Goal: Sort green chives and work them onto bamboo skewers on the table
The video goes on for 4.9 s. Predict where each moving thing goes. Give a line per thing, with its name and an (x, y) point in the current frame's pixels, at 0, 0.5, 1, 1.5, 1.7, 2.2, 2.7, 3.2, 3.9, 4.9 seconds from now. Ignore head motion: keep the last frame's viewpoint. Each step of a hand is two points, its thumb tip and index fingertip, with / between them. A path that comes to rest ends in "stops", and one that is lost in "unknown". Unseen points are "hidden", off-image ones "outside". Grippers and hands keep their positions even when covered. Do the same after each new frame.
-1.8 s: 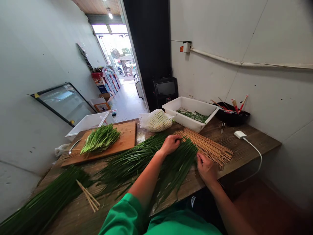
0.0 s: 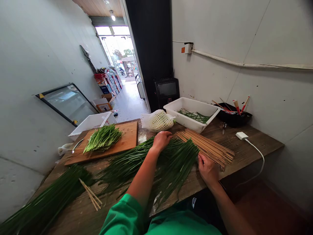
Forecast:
left hand: (172, 138)/(173, 136) (166, 142)/(166, 141) (177, 139)/(179, 138) (181, 140)/(183, 140) (182, 139)/(183, 140) (182, 139)/(184, 139) (182, 140)/(184, 138) (184, 143)/(188, 141) (170, 141)/(170, 140) (180, 140)/(184, 139)

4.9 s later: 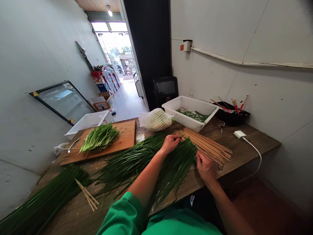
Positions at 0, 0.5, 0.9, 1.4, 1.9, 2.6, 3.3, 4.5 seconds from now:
left hand: (179, 139)/(182, 138) (180, 139)/(183, 137) (181, 139)/(183, 137) (180, 142)/(186, 140) (165, 141)/(165, 140) (174, 135)/(175, 136) (181, 138)/(184, 137) (182, 139)/(184, 137)

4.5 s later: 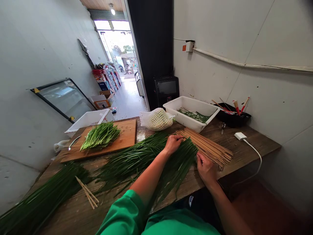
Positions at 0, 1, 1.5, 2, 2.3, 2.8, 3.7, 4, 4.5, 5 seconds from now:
left hand: (183, 139)/(185, 137) (183, 139)/(186, 137) (182, 139)/(185, 138) (183, 140)/(186, 138) (181, 143)/(188, 140) (167, 140)/(166, 139) (161, 137)/(161, 137) (160, 139)/(161, 138) (158, 142)/(159, 141) (164, 139)/(165, 137)

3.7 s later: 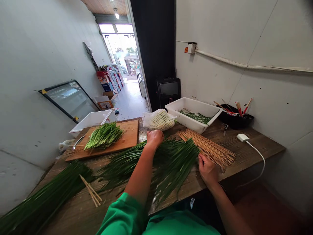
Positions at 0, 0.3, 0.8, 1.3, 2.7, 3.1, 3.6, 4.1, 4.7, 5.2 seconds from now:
left hand: (162, 137)/(163, 138) (161, 139)/(162, 139) (160, 143)/(161, 141) (166, 139)/(167, 138) (173, 139)/(174, 138) (179, 139)/(181, 138) (181, 140)/(184, 137) (183, 139)/(185, 137) stops

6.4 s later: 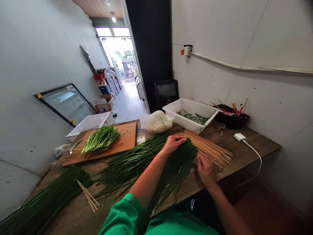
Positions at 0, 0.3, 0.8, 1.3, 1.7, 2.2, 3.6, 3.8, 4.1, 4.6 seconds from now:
green chives on a bamboo skewer: (179, 164) (179, 163) (179, 164) (179, 164) (180, 164) (179, 164) (180, 132) (142, 135) (44, 182) (41, 204)
left hand: (187, 139)/(187, 139) (186, 139)/(185, 138) (184, 140)/(184, 139) (184, 139)/(184, 139) (183, 140)/(184, 139) (182, 136)/(184, 138) (168, 166)/(166, 146) (135, 172)/(137, 159) (25, 213)/(42, 194) outside

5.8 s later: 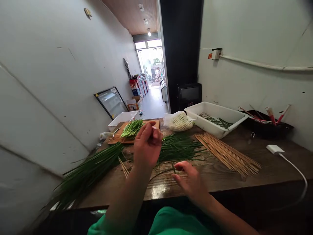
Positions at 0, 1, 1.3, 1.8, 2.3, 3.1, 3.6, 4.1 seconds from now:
green chives on a bamboo skewer: (95, 167) (95, 167) (95, 167) (95, 167) (94, 169) (97, 165) (103, 163) (105, 164)
left hand: (150, 123)/(156, 122) (175, 148)/(170, 134) (149, 148)/(139, 132) (118, 159)/(111, 146) (113, 162)/(109, 149) (104, 171)/(99, 153) (106, 167)/(104, 151) (106, 167)/(106, 152)
right hand: (174, 174)/(174, 168) (192, 148)/(190, 147) (207, 168)/(208, 168) (162, 154)/(160, 156) (123, 160)/(124, 157) (121, 157)/(122, 159) (145, 156)/(146, 144) (152, 160)/(150, 155)

